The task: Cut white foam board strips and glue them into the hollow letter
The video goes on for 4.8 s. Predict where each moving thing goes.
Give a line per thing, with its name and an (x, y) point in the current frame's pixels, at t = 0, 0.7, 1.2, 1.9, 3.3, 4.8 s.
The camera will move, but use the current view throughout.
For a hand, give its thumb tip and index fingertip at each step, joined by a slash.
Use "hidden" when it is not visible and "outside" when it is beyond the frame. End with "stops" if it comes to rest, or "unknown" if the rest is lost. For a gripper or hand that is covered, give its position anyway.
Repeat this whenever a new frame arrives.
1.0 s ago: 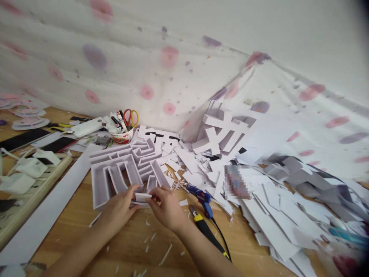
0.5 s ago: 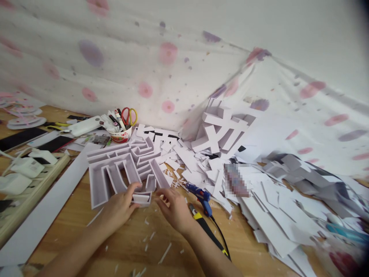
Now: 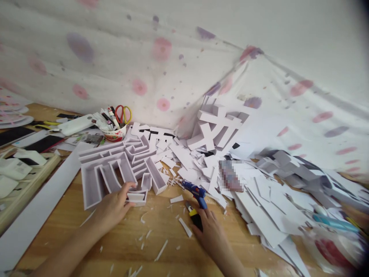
black and yellow utility knife: (200, 225) (162, 218) (155, 214) (156, 214) (165, 216) (185, 217)
white foam board strip: (136, 196) (137, 195) (137, 195) (137, 195) (137, 196) (134, 185)
left hand: (132, 199)/(135, 187) (129, 200)/(135, 185) (124, 202)/(137, 184) (126, 202)/(135, 189) (131, 200)/(132, 194) (135, 187)/(132, 179)
right hand: (196, 223)/(195, 212) (154, 220)/(152, 206) (147, 216)/(145, 203) (147, 215)/(146, 203) (154, 215)/(154, 206) (175, 211)/(170, 202)

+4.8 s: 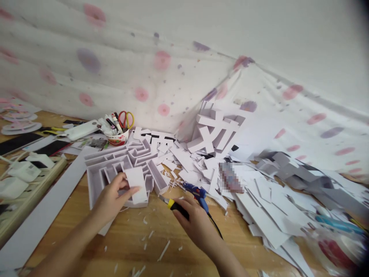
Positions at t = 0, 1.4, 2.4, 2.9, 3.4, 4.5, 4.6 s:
black and yellow utility knife: (186, 213) (189, 214) (179, 224) (177, 214) stops
white foam board strip: (137, 185) (166, 215) (168, 213) (163, 209) (164, 207) (167, 205) (167, 205)
left hand: (138, 187)/(135, 180) (162, 227)/(163, 217) (163, 224)/(165, 216) (160, 220)/(160, 215) (162, 217)/(163, 213) (165, 215)/(166, 209) (165, 215)/(166, 209)
right hand: (177, 210)/(172, 202) (180, 211)/(179, 205) (178, 224)/(176, 223) (175, 214)/(173, 205) (176, 215)/(173, 202) (179, 214)/(173, 201) (179, 214)/(173, 201)

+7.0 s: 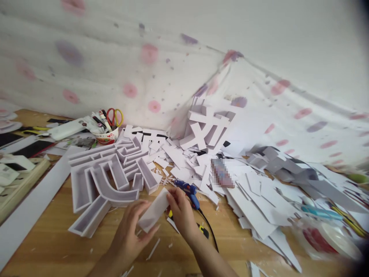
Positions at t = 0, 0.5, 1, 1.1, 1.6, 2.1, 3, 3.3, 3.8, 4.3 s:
white foam board strip: (154, 211) (149, 209) (141, 214) (139, 210) (141, 202) (140, 184) stops
square white foam board offcut: hidden hidden (158, 198) (169, 202) (169, 238) stops
left hand: (151, 219)/(150, 205) (149, 210)/(149, 208) (146, 206)/(146, 200) (143, 205)/(143, 199) (136, 191)/(138, 193) (130, 176)/(128, 178) (133, 180)/(130, 184) (133, 181)/(129, 186) (133, 181)/(129, 187) (134, 181)/(132, 183)
right hand: (168, 194)/(166, 195) (159, 189)/(160, 194) (166, 194)/(163, 195) (172, 196)/(168, 199) (150, 200)/(147, 196) (149, 181)/(146, 181) (147, 186)/(142, 188) stops

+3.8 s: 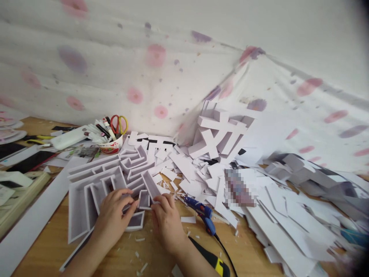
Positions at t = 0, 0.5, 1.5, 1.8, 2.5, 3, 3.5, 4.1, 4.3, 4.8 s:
black and yellow utility knife: (205, 253) (205, 253) (205, 253) (205, 253) (205, 253) (205, 253) (197, 252) (202, 246) (192, 237) (184, 232)
white foam board strip: (145, 208) (145, 206) (145, 206) (146, 206) (146, 206) (168, 231) (167, 226) (171, 225) stops
left hand: (137, 201)/(133, 207) (138, 201)/(137, 203) (142, 207)/(145, 206) (142, 207)/(145, 206) (143, 205)/(146, 204) (159, 235)/(169, 218) (167, 234)/(164, 215) (170, 233)/(169, 220) (172, 234)/(170, 221) (171, 233)/(172, 222)
right hand: (154, 208)/(147, 212) (152, 208)/(147, 212) (150, 208)/(145, 210) (152, 208)/(145, 209) (154, 206)/(146, 209) (177, 226)/(173, 228) (199, 258)/(190, 235) (205, 251)/(195, 230) (190, 238)/(184, 220) (182, 233)/(178, 217)

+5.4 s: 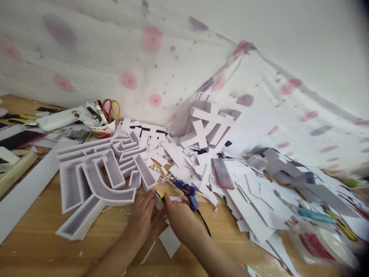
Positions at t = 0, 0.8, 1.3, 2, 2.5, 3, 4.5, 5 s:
black and yellow utility knife: (171, 207) (173, 210) (179, 219) (184, 229) (177, 223) (183, 231) stops
white foam board strip: (159, 202) (159, 201) (159, 200) (159, 203) (147, 201) (146, 206) (138, 204) (138, 199)
narrow white foam board sliver: hidden hidden hidden hidden hidden hidden (151, 204) (151, 223)
left hand: (160, 207)/(160, 200) (159, 208)/(160, 201) (158, 207)/(159, 202) (155, 211)/(154, 212) (141, 211)/(137, 214) (143, 210)/(138, 196) (139, 207)/(136, 212) (138, 199)/(133, 204)
right hand: (174, 210)/(166, 193) (175, 214)/(168, 200) (184, 224)/(174, 207) (182, 231)/(175, 212) (172, 221)/(170, 207) (153, 198)/(154, 210) (152, 205)/(152, 216) (142, 203)/(142, 196)

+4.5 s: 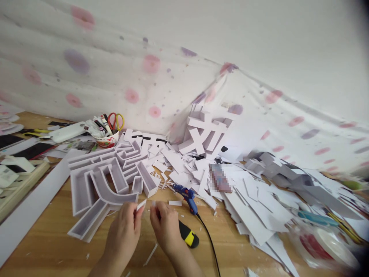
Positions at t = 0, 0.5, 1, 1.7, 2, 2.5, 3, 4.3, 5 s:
black and yellow utility knife: (182, 230) (182, 230) (174, 220) (161, 218) (160, 215) (162, 208) (161, 205) (169, 216) (169, 216)
white foam board strip: (141, 205) (142, 201) (135, 204) (142, 205) (142, 204) (142, 207) (138, 215) (139, 184) (138, 183)
narrow white foam board sliver: (153, 205) (155, 222) stops
left hand: (142, 207)/(140, 213) (141, 200)/(137, 206) (139, 192)/(135, 210) (145, 193)/(145, 205) (145, 194)/(143, 208) (146, 196)/(142, 211) (144, 200)/(140, 220) (124, 184)/(126, 174) (125, 185)/(127, 179)
right hand: (154, 206)/(154, 218) (145, 204)/(145, 198) (167, 215)/(169, 209) (154, 228)/(152, 216) (151, 224)/(152, 214) (153, 212)/(155, 205) (156, 207)/(156, 201) (147, 181)/(143, 178) (145, 182)/(139, 184)

